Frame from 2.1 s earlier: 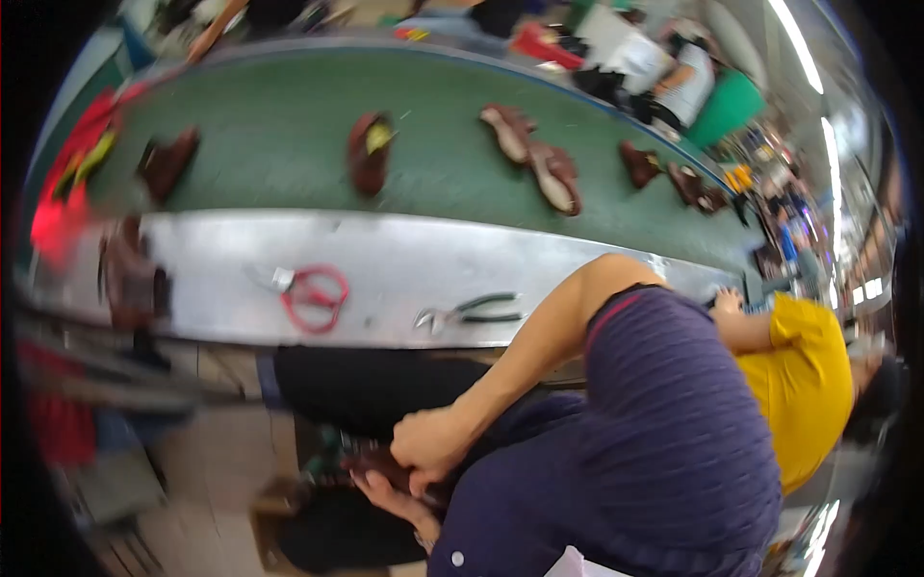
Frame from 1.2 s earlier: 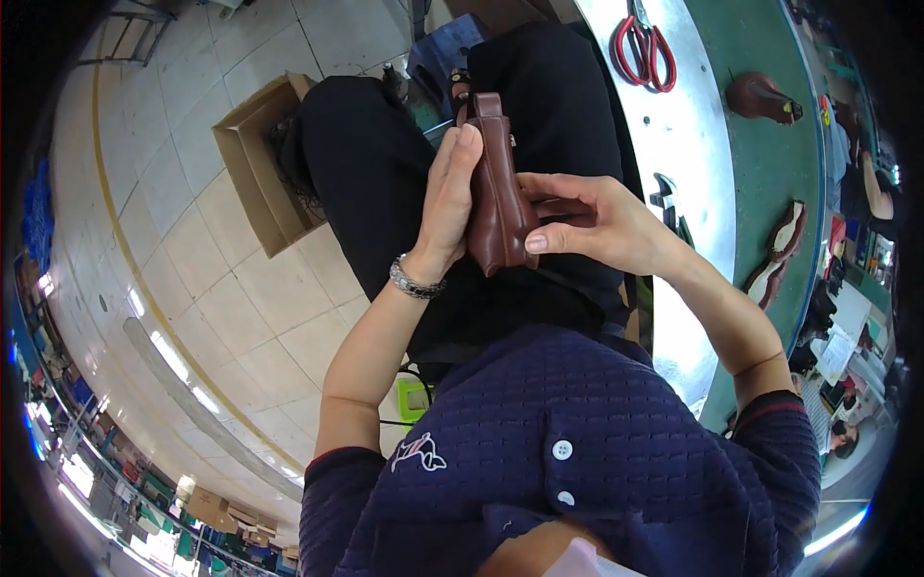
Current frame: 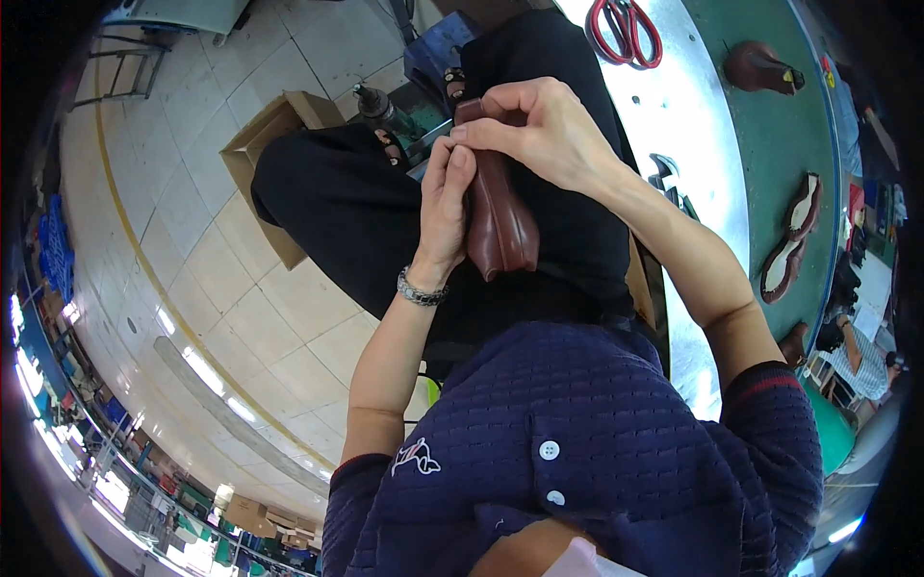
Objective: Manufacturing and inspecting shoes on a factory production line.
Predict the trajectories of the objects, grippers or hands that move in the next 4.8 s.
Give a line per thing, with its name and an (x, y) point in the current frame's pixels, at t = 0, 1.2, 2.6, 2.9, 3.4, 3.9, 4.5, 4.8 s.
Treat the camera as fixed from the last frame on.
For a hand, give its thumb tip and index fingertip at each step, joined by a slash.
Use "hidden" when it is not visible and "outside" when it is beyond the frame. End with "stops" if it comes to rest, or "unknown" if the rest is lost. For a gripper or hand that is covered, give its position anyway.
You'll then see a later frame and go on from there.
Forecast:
brown leather ankle boot: (498, 205) (711, 28) outside (617, 44) (629, 93) outside outside outside
left hand: (459, 145)/(478, 147) outside unknown
right hand: (463, 138)/(478, 135) (751, 83)/outside (615, 101)/outside (591, 177)/(667, 61) (588, 212)/(675, 110) (624, 18)/outside outside outside

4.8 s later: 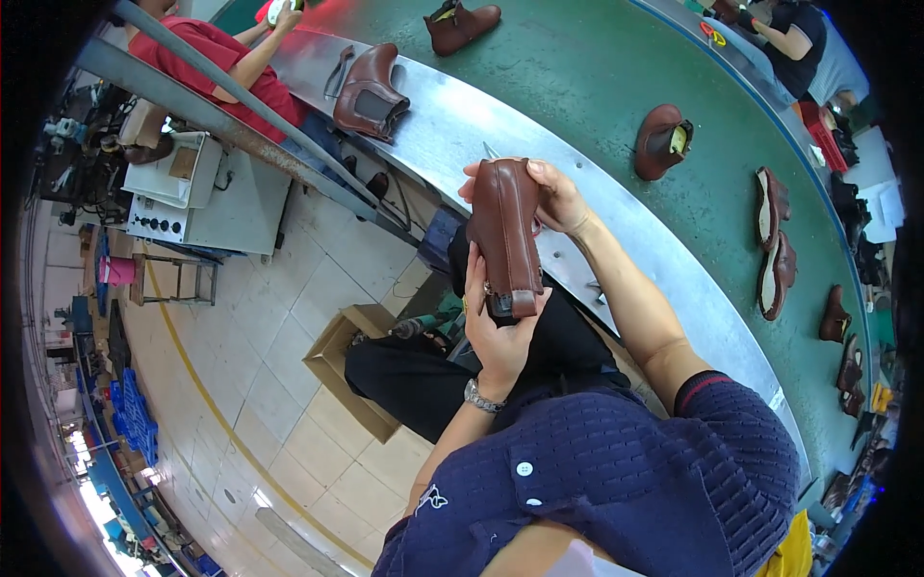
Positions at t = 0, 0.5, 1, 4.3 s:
brown leather ankle boot: (507, 235) (679, 121) (855, 217) (877, 174)
left hand: (549, 294)/(481, 253) (503, 268)/(445, 244) (598, 252)/(585, 205) (843, 387)/(803, 393)
right hand: (529, 163)/(470, 173) (501, 183)/(484, 181) (600, 274)/(601, 238) (661, 248)/(668, 240)

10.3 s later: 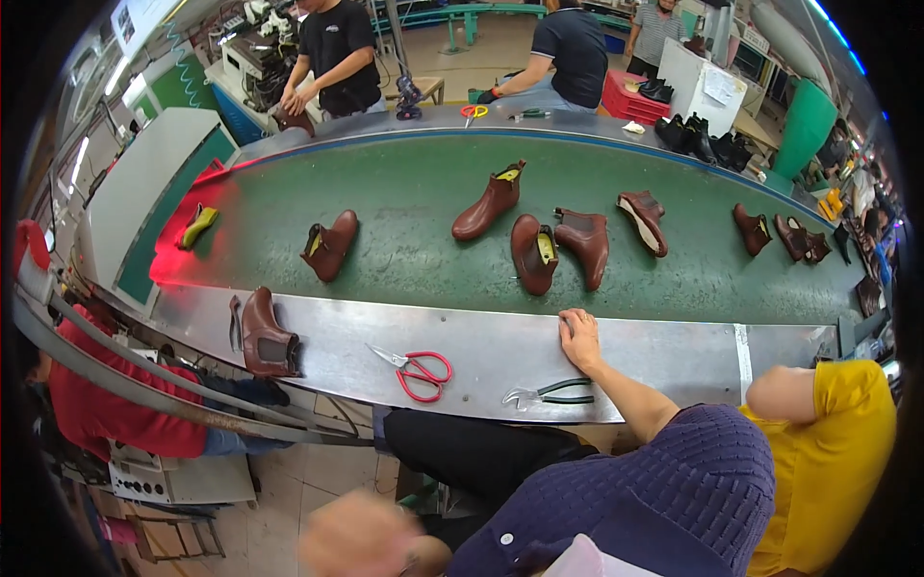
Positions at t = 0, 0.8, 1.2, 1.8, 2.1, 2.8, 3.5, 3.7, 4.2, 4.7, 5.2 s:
brown leather ankle boot: (533, 254) (533, 254) (532, 255) (497, 353) (482, 372) (445, 335) (445, 338) (438, 338) (440, 344) (452, 333) (495, 329)
left hand: outside/(372, 575) (529, 463)/(559, 442) (422, 481)/(432, 479) (481, 434)/(437, 388) (484, 417)/(458, 368) (453, 381)/(423, 339) (451, 385)/(427, 339) (442, 385)/(420, 339) (449, 402)/(425, 349) (480, 387)/(441, 336) (516, 337)/(474, 320)
right hand: (563, 325)/(563, 316) (547, 277)/(553, 256) (540, 274)/(546, 266) (494, 305)/(502, 298) (465, 330)/(471, 326) (469, 386)/(448, 314) (467, 379)/(457, 315) (474, 376)/(451, 323) (485, 382)/(454, 330) (503, 380)/(470, 321) (516, 331)/(512, 318)

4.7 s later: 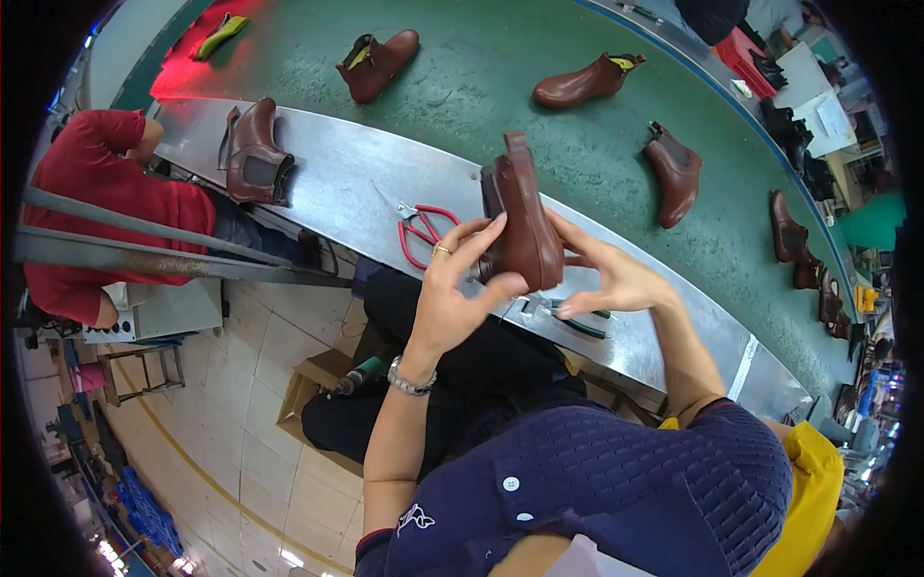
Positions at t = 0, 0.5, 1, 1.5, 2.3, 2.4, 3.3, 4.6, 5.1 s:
brown leather ankle boot: (520, 219) (565, 232) (558, 214) (499, 207) (444, 246) (410, 272) (371, 411) (358, 413) (361, 410)
green-handled pliers: (564, 316) (564, 316) (564, 316) (564, 316) (564, 316) (564, 316) (500, 332) (275, 396) (272, 406)
left hand: (527, 298)/(502, 216) (582, 246)/(536, 203) (572, 225)/(541, 185) (519, 289)/(479, 192) (475, 316)/(419, 222) (445, 348)/(382, 265) (329, 397)/(337, 378) (311, 391)/(303, 373) (315, 393)/(304, 374)
right hand: (560, 302)/(544, 210) (592, 245)/(587, 223) (582, 228)/(594, 207) (508, 232)/(520, 185) (485, 317)/(472, 250) (477, 348)/(454, 282) (500, 330)/(490, 309) (325, 385)/(276, 368) (325, 389)/(270, 377)

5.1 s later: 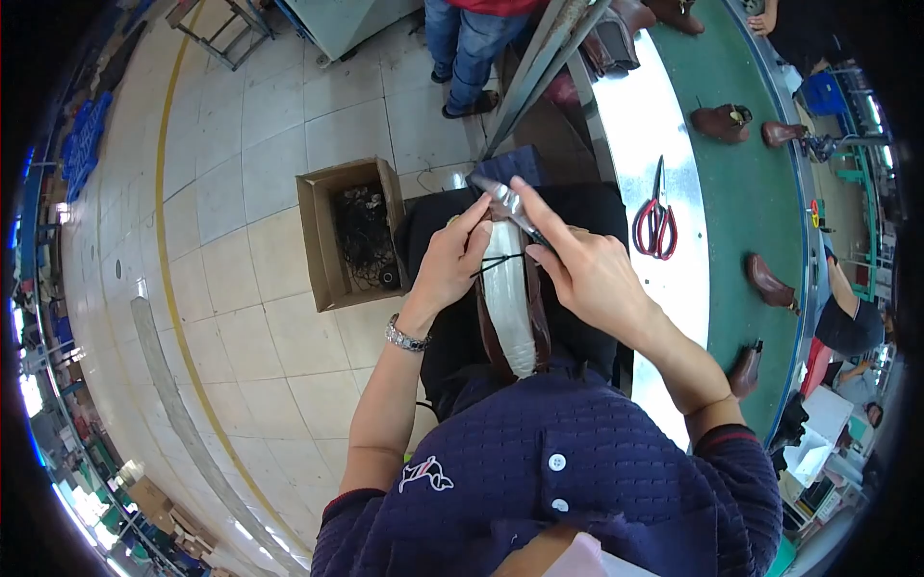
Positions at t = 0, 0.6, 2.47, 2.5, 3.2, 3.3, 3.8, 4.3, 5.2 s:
brown leather ankle boot: (510, 291) (497, 294) (473, 281) (473, 280) (496, 275) (497, 278) (499, 275) (506, 285) (511, 270)
green-handled pliers: (515, 211) (513, 221) (677, 289) (677, 289) (677, 289) (677, 289) (677, 289) (677, 289) hidden
red-handled scissors: (655, 216) (655, 216) (637, 227) (639, 228) (633, 289) (608, 317) (558, 329) (638, 266) (651, 213)
thin black band: (501, 258) (491, 255) (460, 240) (459, 240) (491, 238) (490, 240) (493, 241) (505, 238) (317, 167)
left hand: (489, 229)/(488, 201) (493, 238)/(483, 197) (479, 266)/(450, 219) (478, 266)/(450, 220) (496, 268)/(468, 234) (491, 273)/(463, 244) (491, 276)/(468, 249) (496, 247)/(498, 234) (318, 179)/(292, 161)
right hand: (542, 252)/(526, 182) (538, 260)/(523, 194) (608, 238)/(610, 234) (607, 238)/(609, 234) (624, 317)/(601, 308) (609, 346)/(580, 343) (549, 328)/(542, 361) (630, 259)/(636, 248) (656, 220)/(668, 206)

